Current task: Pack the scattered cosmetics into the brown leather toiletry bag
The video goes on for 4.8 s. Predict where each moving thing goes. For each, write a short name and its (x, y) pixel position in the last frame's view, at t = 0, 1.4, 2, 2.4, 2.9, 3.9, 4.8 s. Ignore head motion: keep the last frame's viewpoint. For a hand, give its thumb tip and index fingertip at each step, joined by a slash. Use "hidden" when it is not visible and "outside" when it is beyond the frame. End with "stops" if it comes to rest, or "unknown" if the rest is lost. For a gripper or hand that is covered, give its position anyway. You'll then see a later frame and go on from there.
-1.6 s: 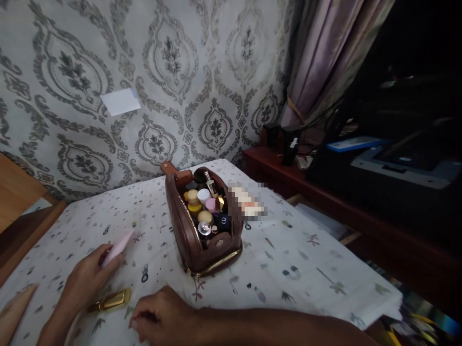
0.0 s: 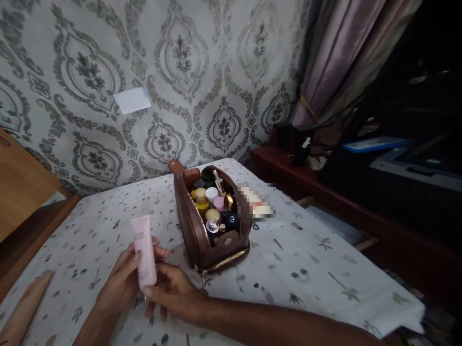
pink cosmetic tube: (144, 254) (174, 252) (171, 247) (168, 247) (168, 246) (232, 200) (222, 176)
left hand: (143, 251)/(153, 242) (184, 219)/(190, 199) (182, 259)/(174, 231) (181, 261)/(171, 239) (183, 237)/(171, 221) (207, 195)/(207, 189) (188, 209)/(191, 200)
right hand: (142, 293)/(142, 284) (156, 293)/(158, 271) (154, 288)/(158, 273) (150, 291)/(158, 277) (152, 297)/(165, 282) (239, 230)/(229, 226) (222, 146)/(232, 155)

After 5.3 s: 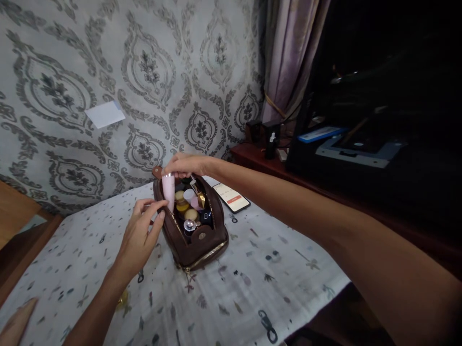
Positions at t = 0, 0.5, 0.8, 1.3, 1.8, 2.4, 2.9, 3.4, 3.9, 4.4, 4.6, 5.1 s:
pink cosmetic tube: (169, 190) (166, 193) (166, 191) (168, 189) (167, 188) (171, 199) (173, 207) stops
small gold bottle: (123, 301) (123, 301) (123, 301) (123, 301) (123, 301) (123, 301) (123, 301) (123, 301) (123, 301) (123, 301) (98, 306) (121, 307)
left hand: (162, 212)/(169, 202) (162, 212)/(169, 202) (161, 212)/(169, 203) (163, 211)/(170, 202) (163, 212)/(171, 203) (163, 211)/(171, 201) (161, 213)/(167, 202) (165, 215)/(165, 203) (159, 224)/(162, 217) (92, 267)/(98, 264) (100, 309)/(107, 294) (123, 312)/(124, 318)
right hand: (163, 174)/(173, 176) (157, 182)/(167, 183) (156, 175)/(165, 177) (161, 187)/(166, 184) (159, 171)/(164, 171) (162, 183)/(164, 187) (166, 181)/(167, 186) (193, 168)/(187, 170) (186, 190)/(180, 192) (170, 207)/(175, 216) (158, 231)/(156, 241) (141, 326)/(132, 306)

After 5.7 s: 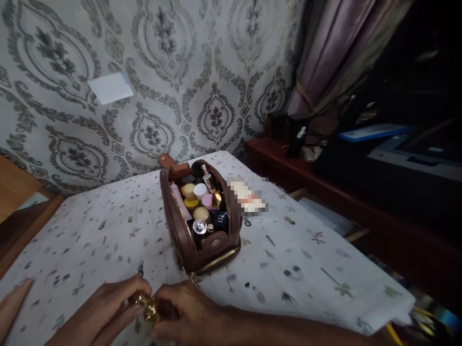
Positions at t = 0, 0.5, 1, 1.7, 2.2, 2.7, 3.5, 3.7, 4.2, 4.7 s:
small gold bottle: (145, 306) (151, 293) (143, 301) (141, 303) (142, 305) (143, 304) (143, 301) (141, 300) (143, 310) (152, 337)
left hand: (137, 308)/(147, 297) (144, 279)/(157, 269) (141, 282)/(154, 272) (142, 283)/(148, 281) (139, 287)/(141, 280) (139, 288)/(143, 281) (140, 288)/(144, 283) (137, 293)/(146, 277) (136, 295)/(143, 283) (137, 315)/(151, 300)
right hand: outside/(158, 324) (143, 329)/(160, 311) (134, 337)/(159, 315) (134, 334)/(158, 316) (141, 327)/(159, 318) (143, 326)/(159, 318) (142, 321)/(158, 317) (139, 324)/(157, 317) (137, 323)/(152, 325) outside/(148, 329)

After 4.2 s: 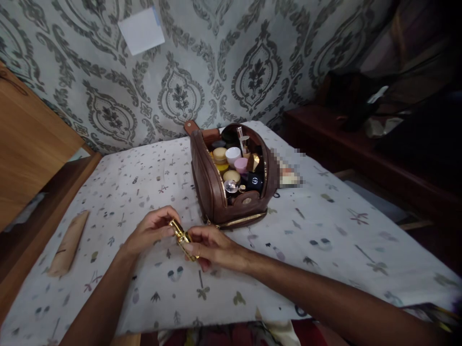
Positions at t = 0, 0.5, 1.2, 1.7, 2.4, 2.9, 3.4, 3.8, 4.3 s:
small gold bottle: (183, 239) (191, 259) (293, 123) (245, 137) (220, 173) (222, 170) (224, 172) (225, 174) (227, 176)
left hand: (176, 230)/(179, 224) (179, 243)/(185, 237) (222, 193)/(226, 178) (211, 198)/(223, 172) (215, 193)/(225, 174) (210, 200)/(211, 166) (205, 209)/(207, 177) (201, 216)/(202, 186) (196, 225)/(200, 199)
right hand: (181, 246)/(188, 253) (186, 261)/(184, 255) (290, 120)/(293, 115) (242, 139)/(242, 141) (229, 167)/(223, 172) (228, 171)/(221, 175) (227, 167)/(226, 173) (230, 171)/(224, 175) unknown

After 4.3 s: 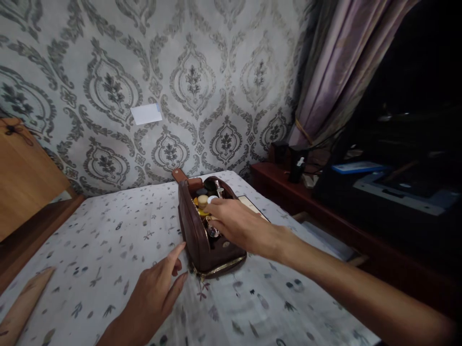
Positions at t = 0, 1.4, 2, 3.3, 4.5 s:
beige cosmetic tube: (25, 305) (34, 299) (148, 269) (152, 272) (153, 269)
left hand: (182, 272)/(186, 244) (4, 330)/outside (118, 298)/(123, 265) (117, 247)/(123, 256) (113, 262)/(128, 244)

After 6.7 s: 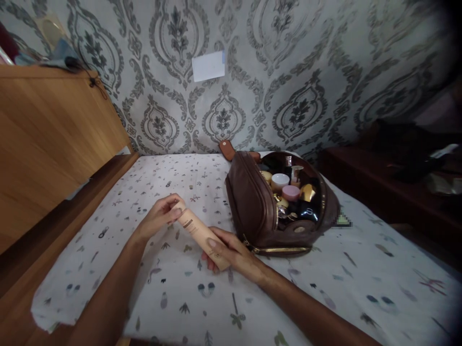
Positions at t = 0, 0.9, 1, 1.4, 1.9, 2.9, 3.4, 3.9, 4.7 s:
left hand: (183, 208)/(183, 210) (181, 207)/(189, 197) (181, 206)/(187, 202) (178, 198)/(179, 208) (183, 208)/(188, 204) (180, 204)/(190, 193) (182, 202)/(189, 197) (187, 202)/(191, 199) (183, 204)/(191, 198)
right hand: (208, 239)/(200, 241) (210, 235)/(201, 238) (209, 236)/(201, 239) (209, 237)/(201, 240) (209, 237)/(201, 240) (210, 235)/(202, 239) (210, 233)/(202, 239) stops

